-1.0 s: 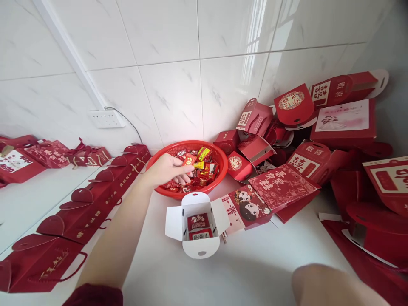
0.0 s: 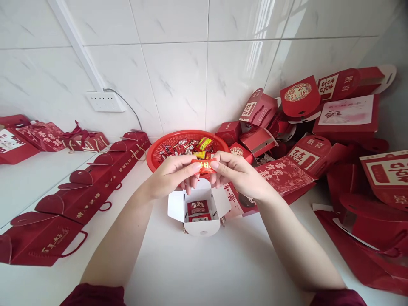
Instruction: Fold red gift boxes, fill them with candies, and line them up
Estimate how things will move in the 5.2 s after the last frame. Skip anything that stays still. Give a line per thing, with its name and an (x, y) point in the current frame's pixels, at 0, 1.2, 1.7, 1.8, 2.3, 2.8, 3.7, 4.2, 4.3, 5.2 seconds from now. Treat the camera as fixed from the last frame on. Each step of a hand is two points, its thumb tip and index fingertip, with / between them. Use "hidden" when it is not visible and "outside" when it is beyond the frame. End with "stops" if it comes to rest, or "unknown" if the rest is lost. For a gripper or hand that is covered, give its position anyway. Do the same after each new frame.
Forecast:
small red gift box with gold emblem and white interior: (200, 211) (200, 211) (200, 211) (200, 209) (201, 216) (195, 220) (138, 219) (133, 197) (138, 196) (130, 193)
red and gold wrapped candy: (205, 165) (196, 213) (196, 213) (196, 213) hidden hidden hidden hidden hidden hidden
left hand: (203, 165)/(197, 178) (172, 166)/(170, 173) (180, 233)/(183, 189) (187, 240)/(193, 195) (198, 226)/(186, 193) (190, 234)/(195, 198) (134, 231)/(129, 210) (134, 196)/(116, 175) (138, 193)/(133, 173) (134, 199)/(134, 178)
right hand: (212, 163)/(215, 175) (206, 182)/(214, 192) (226, 215)/(215, 187) (219, 237)/(214, 189) (207, 204)/(210, 179) (204, 224)/(192, 222) (200, 249)/(186, 247) (200, 243)/(187, 240) (201, 242)/(187, 238) (199, 236)/(186, 230)

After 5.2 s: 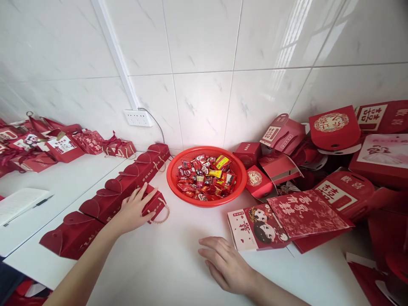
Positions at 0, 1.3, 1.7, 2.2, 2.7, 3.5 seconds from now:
small red gift box with gold emblem and white interior: (152, 203) (157, 142) (156, 140) stops
left hand: (154, 210)/(156, 190) (163, 138)/(154, 132) (163, 144)/(140, 132) (165, 135)/(144, 124) (243, 252)/(250, 226) (232, 224)/(232, 203)

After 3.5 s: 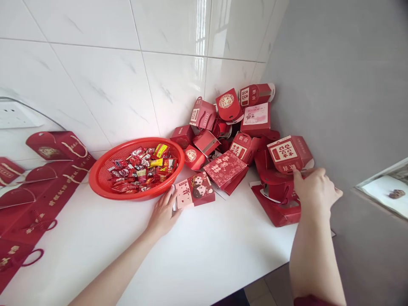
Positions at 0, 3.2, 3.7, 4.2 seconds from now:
red gift box with cream double-happiness panel: (289, 155) (264, 168) (251, 205) (251, 205)
right hand: (295, 171)/(305, 171) (286, 152)/(278, 142) (207, 157)/(207, 158) (189, 174)/(194, 174)

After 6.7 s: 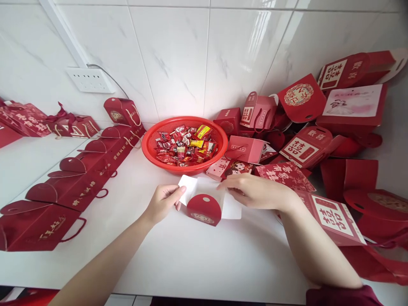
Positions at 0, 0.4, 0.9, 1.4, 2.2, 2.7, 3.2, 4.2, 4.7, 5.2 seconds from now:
small red gift box with gold emblem and white interior: (206, 202) (201, 202) (201, 203) (208, 208) (203, 196) (203, 196) (201, 199) (195, 190) (192, 196) (190, 200)
left hand: (185, 187)/(175, 204) (188, 193)/(174, 205) (183, 201)/(185, 197) (201, 219)/(195, 212) (202, 217)/(197, 214) (202, 215)/(198, 215) (209, 217)/(195, 182) (199, 208)/(188, 174) (167, 213)/(172, 181) (173, 158)/(167, 156)
right hand: (231, 190)/(217, 196) (218, 198)/(219, 204) (212, 186)/(203, 183) (209, 185)/(210, 191) (213, 206)/(215, 206) (203, 191)/(204, 195) (210, 178)/(200, 180) (210, 196)/(200, 192) (203, 207)/(198, 202) (181, 281)/(177, 277)

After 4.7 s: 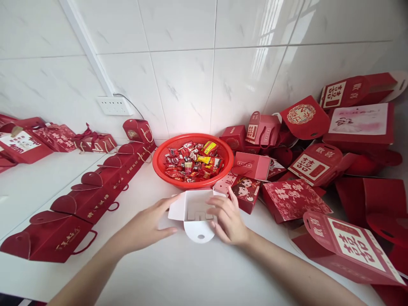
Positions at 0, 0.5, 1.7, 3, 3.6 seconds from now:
red wrapped candy with white label: hidden hidden (184, 162) (208, 161) (214, 159)
left hand: (175, 229)/(180, 196) (182, 173)/(176, 171) (190, 172)/(187, 166) (199, 164)/(205, 155) (202, 210)/(207, 189)
right hand: (211, 226)/(206, 220) outside/(183, 303) (189, 284)/(187, 287) (212, 155)/(204, 163) (215, 168)/(213, 151)

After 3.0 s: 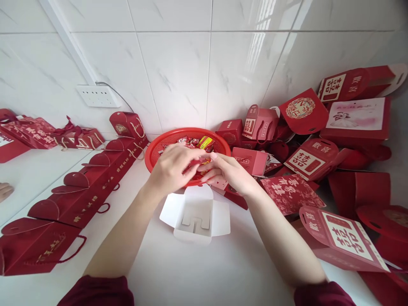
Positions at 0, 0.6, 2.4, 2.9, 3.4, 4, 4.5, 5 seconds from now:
red wrapped candy with white label: (205, 159) (211, 157) hidden (200, 225) stops
left hand: (195, 162)/(203, 153) (200, 211)/(205, 189) (203, 247)/(210, 197) (194, 183)/(190, 164) (175, 149)/(172, 147) (179, 150)/(176, 153) (177, 164)/(178, 161) (183, 152)/(182, 159)
right hand: (210, 153)/(201, 161) (214, 168)/(211, 148) unknown

